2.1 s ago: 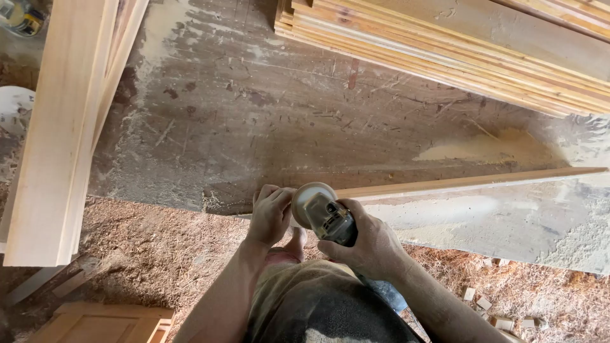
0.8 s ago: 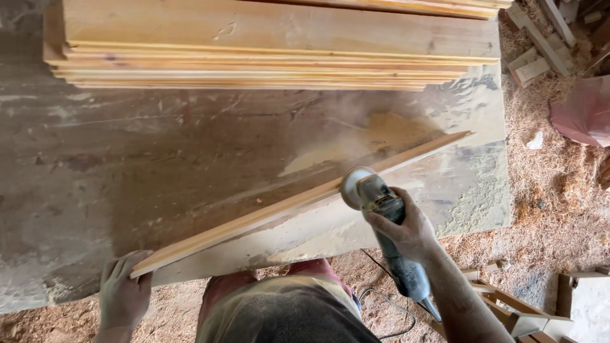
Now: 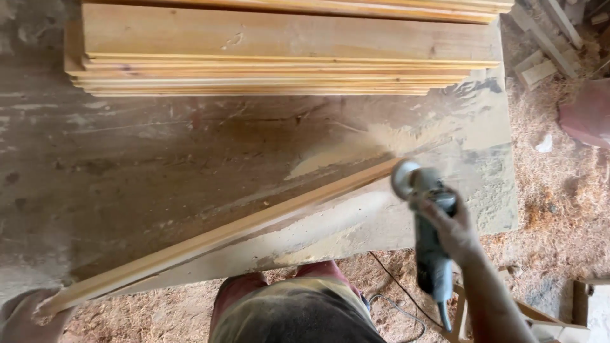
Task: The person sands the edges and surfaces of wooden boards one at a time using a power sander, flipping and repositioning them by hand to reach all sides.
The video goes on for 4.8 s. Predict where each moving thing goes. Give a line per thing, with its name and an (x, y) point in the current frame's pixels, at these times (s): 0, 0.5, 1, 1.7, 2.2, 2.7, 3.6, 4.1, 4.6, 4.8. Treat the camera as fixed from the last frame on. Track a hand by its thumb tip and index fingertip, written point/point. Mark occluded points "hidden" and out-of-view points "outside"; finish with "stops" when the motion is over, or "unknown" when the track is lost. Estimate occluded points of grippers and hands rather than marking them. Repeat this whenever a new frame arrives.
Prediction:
handheld power sander: (431, 227) (282, 260) (378, 229) (431, 234) (364, 246) (196, 309) (162, 290) (150, 294) (154, 282) (190, 295)
long pale wooden board: (234, 231) (221, 229) (232, 226) (232, 229) (279, 200) (280, 201) (243, 204) (248, 203) (258, 201) (254, 202)
left hand: (76, 305)/(68, 292) (180, 256)/(173, 243) (174, 257)/(171, 241) (177, 266)/(174, 242) (202, 234)/(195, 207) (209, 220)/(186, 195) (195, 206)/(184, 190) (197, 204)/(183, 189) (194, 204)/(185, 190) (192, 210)/(181, 191)
right hand: (423, 205)/(431, 190) (258, 278)/(279, 225) (355, 225)/(375, 196) (426, 214)/(432, 195) (345, 254)/(363, 215) outside/(190, 288) (208, 298)/(214, 264) (170, 318)/(181, 277) (153, 320)/(166, 278) (165, 318)/(179, 277)

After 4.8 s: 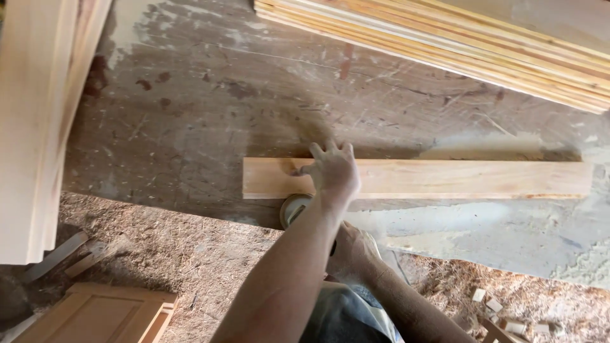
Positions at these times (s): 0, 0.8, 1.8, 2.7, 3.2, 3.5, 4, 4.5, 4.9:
handheld power sander: (330, 246) (399, 240) (510, 240) (458, 256) (378, 230) (368, 230) (402, 227) (444, 227) (461, 230)
long pale wooden board: (417, 179) (422, 179) (414, 179) (309, 173) (291, 174) (292, 174) (293, 180) (299, 184) (298, 187)
left hand: (349, 169)/(341, 148) (359, 185)/(345, 152) (357, 192)/(345, 166) (248, 204)/(237, 158) (332, 174)/(302, 142) (338, 175)/(305, 141) (332, 181)/(305, 157) (329, 184)/(302, 161) (326, 188)/(298, 165)
right hand: (306, 259)/(319, 227) (383, 254)/(400, 213) (499, 244)/(507, 215) (445, 260)/(456, 227) (362, 247)/(378, 204) (354, 247)/(369, 205) (388, 243)/(400, 203) (431, 238)/(442, 203) (448, 237)/(459, 205)

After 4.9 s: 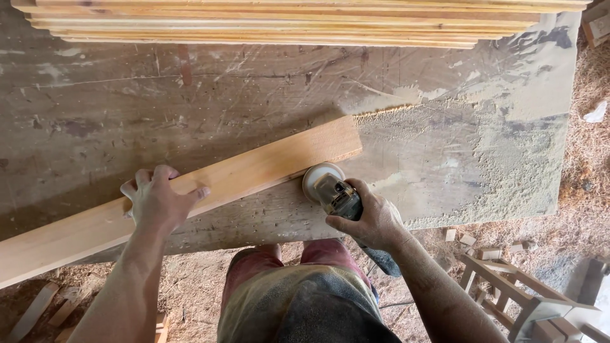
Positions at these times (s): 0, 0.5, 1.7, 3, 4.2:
handheld power sander: (348, 210) (365, 207) (399, 233) (327, 249) (180, 255)
long pale wooden board: (176, 200) (178, 200) (169, 193) (324, 164) (303, 164)
left hand: (209, 194)/(175, 176) (208, 194)/(174, 176) (166, 225)/(128, 176) (168, 226)/(158, 216) (169, 209)/(169, 202)
right hand: (329, 222)/(349, 182) (346, 215)/(368, 179) (382, 233)/(400, 203) (305, 243)/(334, 203) (146, 273)/(190, 214)

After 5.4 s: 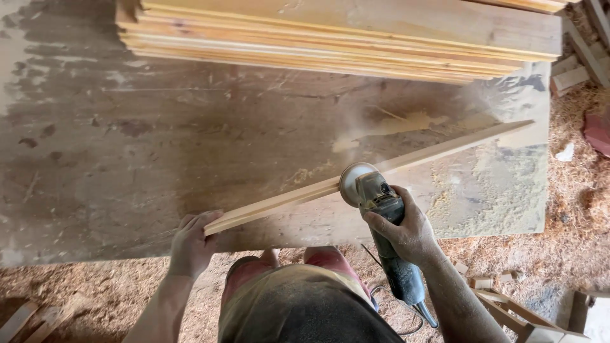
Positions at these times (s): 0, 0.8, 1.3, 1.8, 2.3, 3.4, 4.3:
handheld power sander: (387, 229) (479, 196) (513, 186) (426, 241) (308, 235) (460, 201) (479, 207)
long pale wooden board: (376, 173) (371, 172) (354, 172) (280, 195) (241, 200) (259, 203) (246, 208)
left hand: (218, 228)/(220, 213) (215, 233)/(215, 217) (198, 236)/(193, 225) (131, 251)/(122, 239) (232, 214)/(220, 199) (214, 222)/(209, 207) (207, 227)/(200, 215)
right hand: (368, 217)/(387, 190) (473, 175)/(480, 165) (524, 157)/(508, 155) (427, 229)/(418, 200) (286, 245)/(316, 205) (451, 189)/(462, 175) (470, 190)/(478, 175)

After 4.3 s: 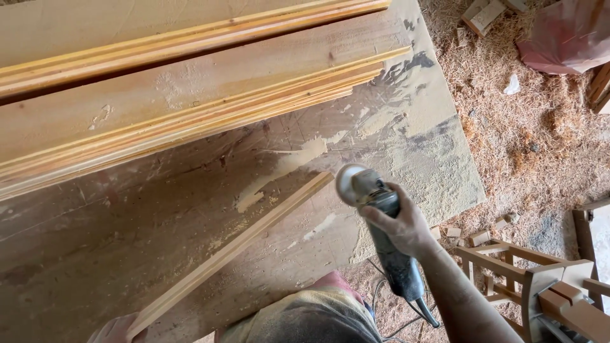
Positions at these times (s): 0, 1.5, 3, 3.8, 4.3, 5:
handheld power sander: (384, 227) (305, 220) (303, 275) (176, 321) (116, 342) outside
long pale wooden board: (176, 293) outside outside stops
long pale wooden board: (181, 95) (181, 95) (233, 240) (257, 227) stops
left hand: (146, 325)/(135, 315) outside outside/(84, 301) outside outside outside
right hand: (365, 217)/(380, 190) (306, 230)/(313, 204) (283, 283)/(296, 236) outside/(174, 281) outside/(110, 311) outside/(68, 324)

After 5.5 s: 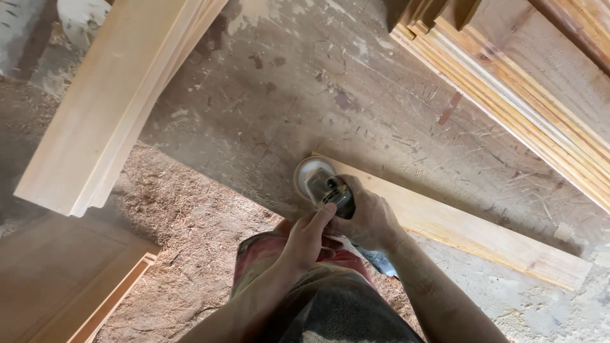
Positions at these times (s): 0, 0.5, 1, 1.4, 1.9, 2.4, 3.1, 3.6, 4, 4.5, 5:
handheld power sander: (339, 202) (348, 206) (366, 216) (340, 204) (348, 203) (363, 213) (404, 235) (431, 247) (447, 257) (408, 250) (337, 212)
left hand: (329, 204)/(338, 223) (338, 206)/(345, 227) (359, 215)/(359, 236) (329, 207)/(335, 228) (335, 200)/(342, 223) (352, 210)/(357, 233) (399, 231)/(394, 251) (428, 243)/(413, 258) (451, 251)/(433, 265) (408, 244)/(394, 263) (324, 210)/(327, 235)
right hand: (323, 218)/(340, 177) (331, 222)/(349, 182) (351, 226)/(372, 192) (322, 221)/(342, 182) (330, 215)/(353, 175) (344, 226)/(368, 187) (388, 243)/(409, 210) (417, 252)/(434, 223) (436, 259)/(450, 232) (397, 254)/(415, 223) (323, 223)/(345, 187)

